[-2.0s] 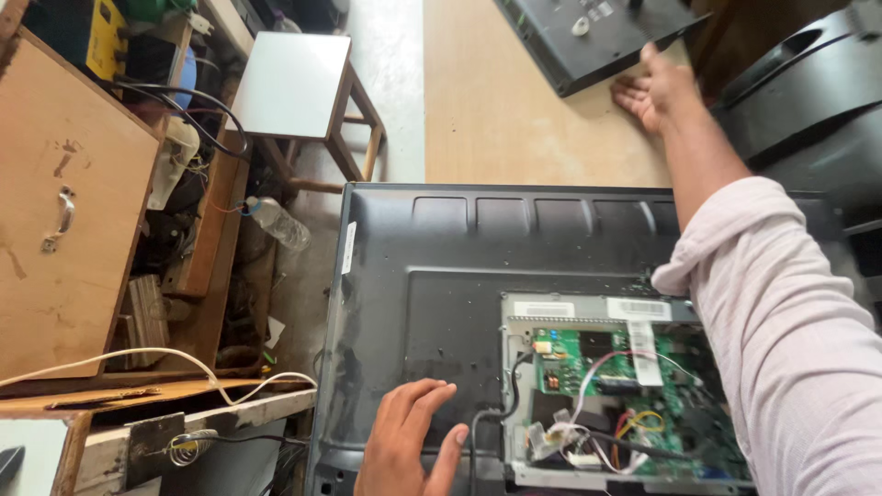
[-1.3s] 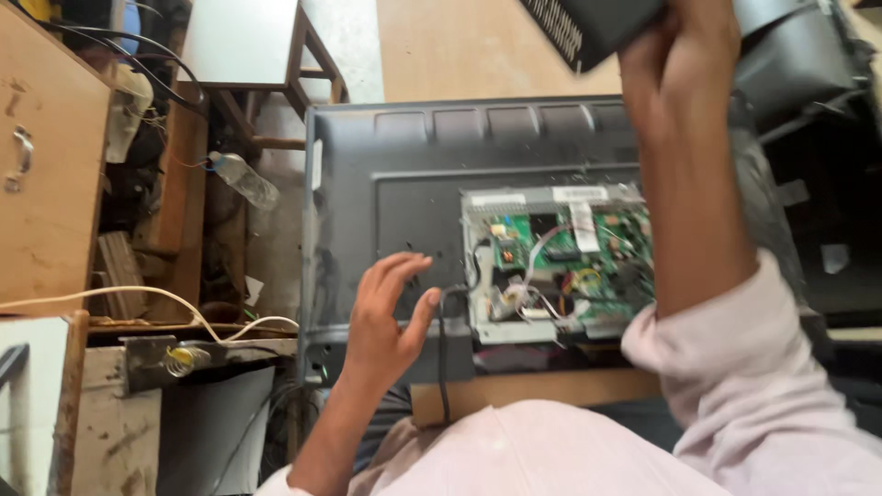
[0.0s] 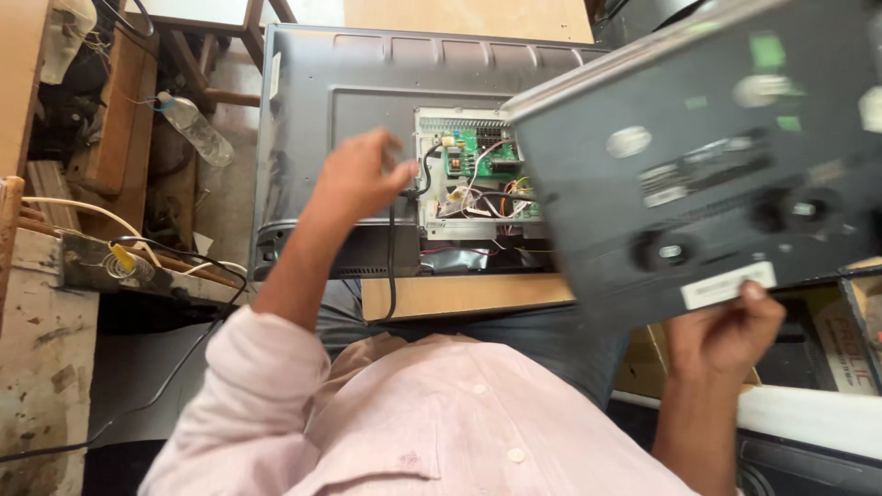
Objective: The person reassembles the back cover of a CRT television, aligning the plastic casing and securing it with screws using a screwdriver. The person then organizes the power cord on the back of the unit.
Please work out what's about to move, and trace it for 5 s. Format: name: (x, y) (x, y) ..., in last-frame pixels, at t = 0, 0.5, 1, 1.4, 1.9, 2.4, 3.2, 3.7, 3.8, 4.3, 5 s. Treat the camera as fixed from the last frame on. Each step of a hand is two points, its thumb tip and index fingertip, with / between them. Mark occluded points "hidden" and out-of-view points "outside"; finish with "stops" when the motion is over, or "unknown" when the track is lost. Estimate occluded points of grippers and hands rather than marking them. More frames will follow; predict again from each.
black plastic TV back cover: (703, 172) (627, 132) (559, 128) (545, 123) (544, 133) (536, 145) (532, 161) (524, 156) (527, 150) (521, 161) (535, 176)
black power cord: (391, 248) (398, 262) (407, 265) (410, 270) (412, 290) (408, 299) (402, 286) (395, 283) (396, 282) (401, 264) (401, 264)
left hand: (420, 162)/(404, 146) (419, 192)/(412, 188) (435, 189)/(438, 191) (436, 191)/(441, 191) (434, 201)/(427, 189) (430, 203)/(427, 193) (424, 196)/(421, 185) (422, 194)/(418, 183) (422, 193)/(418, 182) (428, 162)/(427, 168) (442, 165)/(433, 160)
right hand: (744, 288)/(744, 246) (654, 234)/(658, 210) (599, 216)/(598, 182) (589, 210)/(589, 184) (592, 215)/(591, 194) (589, 209)/(588, 191) (577, 229)/(571, 217) (574, 223)/(567, 216) (572, 223)/(565, 217) (555, 240)/(538, 233) (547, 283)/(540, 290)

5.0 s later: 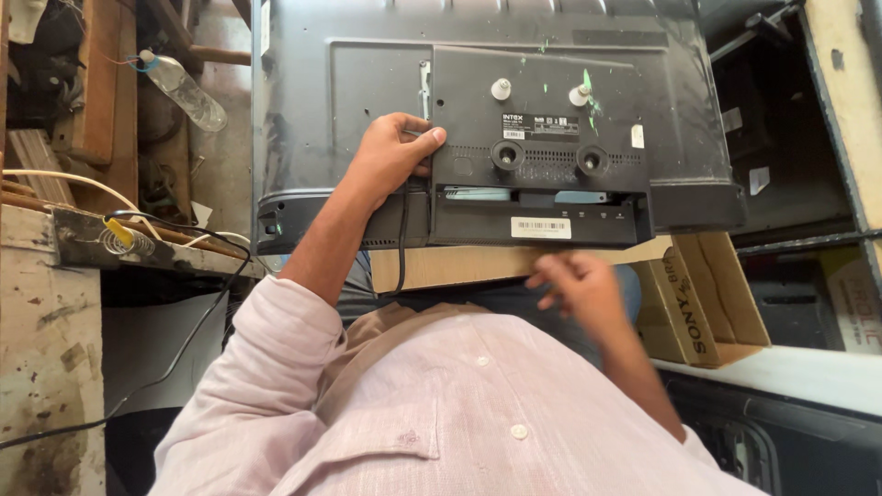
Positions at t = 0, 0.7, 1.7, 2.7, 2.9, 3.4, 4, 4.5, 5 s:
black plastic TV back cover: (540, 142) (537, 138) (519, 140) (530, 133) (530, 133) (511, 142) (516, 128) (520, 136) (522, 137)
black power cord: (402, 234) (402, 234) (395, 242) (396, 246) (395, 245) (388, 252) (394, 262) stops
left hand: (442, 132)/(432, 127) (444, 134)/(425, 124) (406, 157)/(405, 153) (401, 170)/(414, 150) (411, 161)/(409, 121) (412, 150)/(408, 125) (452, 161)/(428, 87) (514, 127)/(498, 86) (468, 170)/(453, 112)
right hand: (553, 254)/(545, 261) (614, 235)/(650, 174) (617, 211)/(627, 163) (621, 143)/(623, 134) (621, 142)/(622, 134) (606, 141)/(612, 113) (637, 119)/(648, 83) (580, 110)/(600, 77) (606, 132)/(621, 100)

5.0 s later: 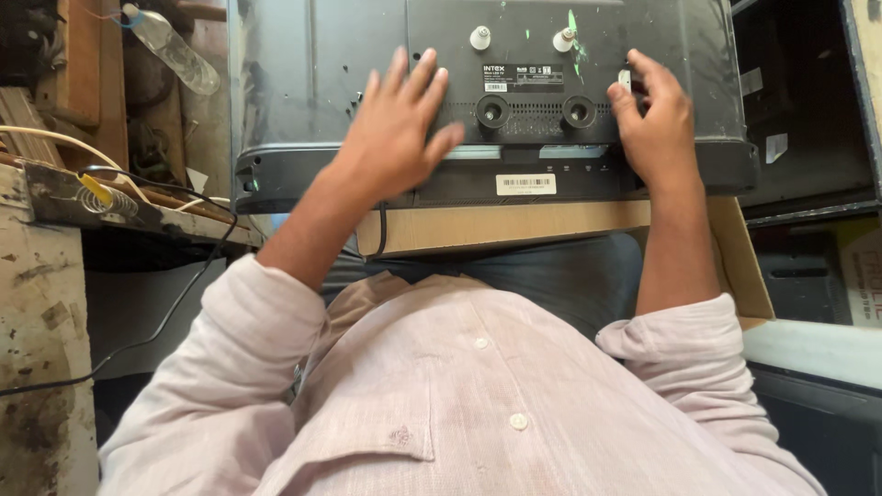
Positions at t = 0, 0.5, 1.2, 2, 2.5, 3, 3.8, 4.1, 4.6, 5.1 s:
black plastic TV back cover: (521, 94) (521, 93) (524, 102) (545, 87) (556, 86) (612, 69) (549, 110) (549, 98) (609, 66) (618, 67)
black power cord: (382, 227) (382, 227) (389, 222) (296, 164) (302, 125) (289, 136) (290, 125) stops
left hand: (461, 129)/(445, 65) (462, 152)/(438, 65) (369, 271)/(354, 268) (236, 211)/(220, 201) (314, 145)/(289, 97) (440, 124)/(423, 117) (424, 139)/(441, 131) (461, 124)/(459, 106) (459, 102)/(482, 94) (469, 113)/(497, 106)
right hand: (613, 87)/(631, 51) (609, 97)/(625, 60) (507, 229)/(524, 178) (562, 193)/(589, 149) (571, 192)/(599, 143) (604, 183)/(643, 140) (562, 205)/(586, 158) (557, 208)/(580, 161) (607, 168)/(647, 123) (612, 165)/(651, 121)

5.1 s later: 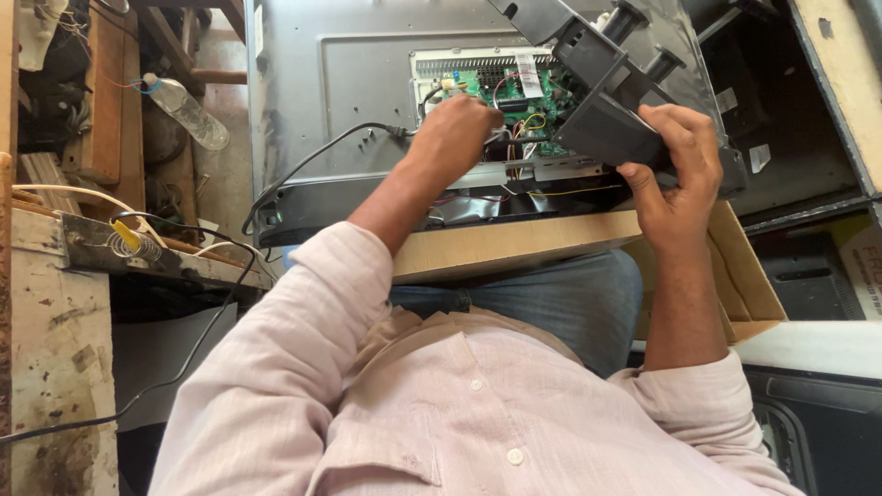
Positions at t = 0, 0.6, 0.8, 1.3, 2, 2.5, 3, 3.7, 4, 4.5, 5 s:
black plastic TV back cover: (606, 76) (559, 93) (540, 120) (527, 115) (509, 116) (512, 113) (522, 117) (526, 115) (527, 110) (524, 111) (518, 107)
black power cord: (317, 153) (317, 153) (317, 153) (290, 176) (297, 186) (296, 176) (314, 149) stops
left hand: (475, 132)/(499, 125) (470, 138)/(491, 135) (434, 159)/(445, 148) (387, 141)/(390, 104) (388, 137)/(394, 124) (410, 116)/(399, 123) (451, 146)/(430, 88) (477, 166)/(497, 95) (480, 164)/(498, 95) (470, 171)/(496, 98) (491, 176)/(488, 81)
right hand: (611, 160)/(641, 119) (582, 192)/(605, 141) (567, 212)/(580, 165) (524, 212)/(531, 172) (515, 214)/(518, 174) (518, 218)/(519, 176) (518, 222)/(523, 179) (631, 160)/(636, 130) (638, 160)/(637, 131) (628, 163)/(632, 129) unknown

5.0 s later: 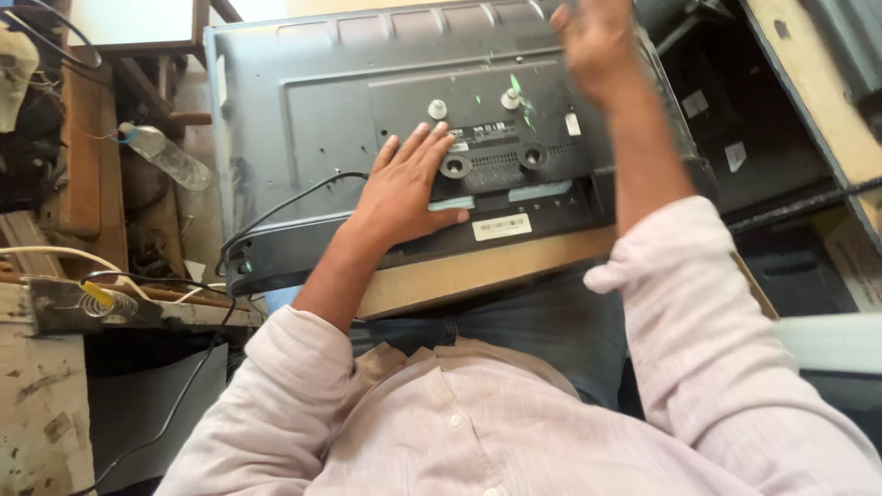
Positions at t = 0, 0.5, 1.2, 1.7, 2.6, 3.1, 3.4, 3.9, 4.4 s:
black plastic TV back cover: (480, 152) (482, 142) (483, 139) (483, 137) (487, 158) (479, 162) (472, 158) (489, 135) (503, 120)
left hand: (461, 219)/(448, 130) (461, 218)/(450, 130) (470, 183)/(455, 131) (468, 109)/(446, 71) (423, 115)/(443, 92) (512, 253)/(545, 201) (512, 269)/(536, 203) (572, 158)/(587, 118) (558, 163)/(566, 82)

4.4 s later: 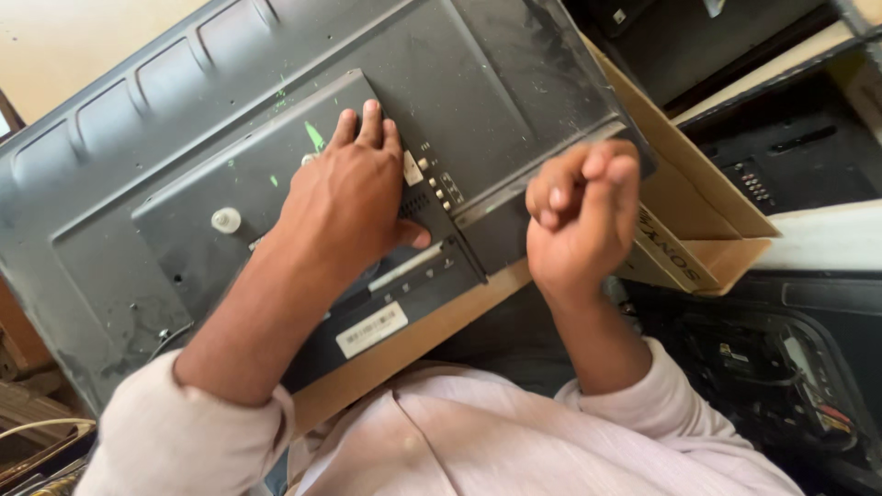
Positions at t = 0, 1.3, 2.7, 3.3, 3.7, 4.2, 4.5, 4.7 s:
black plastic TV back cover: (310, 234) (306, 252) (305, 258) (303, 257) (303, 255) (319, 257) (300, 259) (309, 270)
left hand: (417, 249)/(386, 116) (500, 291)/(462, 216) (474, 321)/(441, 220) (442, 267)/(449, 226) (442, 270)/(463, 218) (434, 249)/(413, 169) (425, 264)/(389, 173) (409, 282)/(365, 206)
right hand: (624, 165)/(588, 181) (778, 222)/(734, 233) (534, 155)/(542, 170) (535, 151)/(543, 167) (535, 147)/(540, 160) (541, 144)/(546, 157) (547, 141)/(547, 151) (528, 153)/(536, 163)

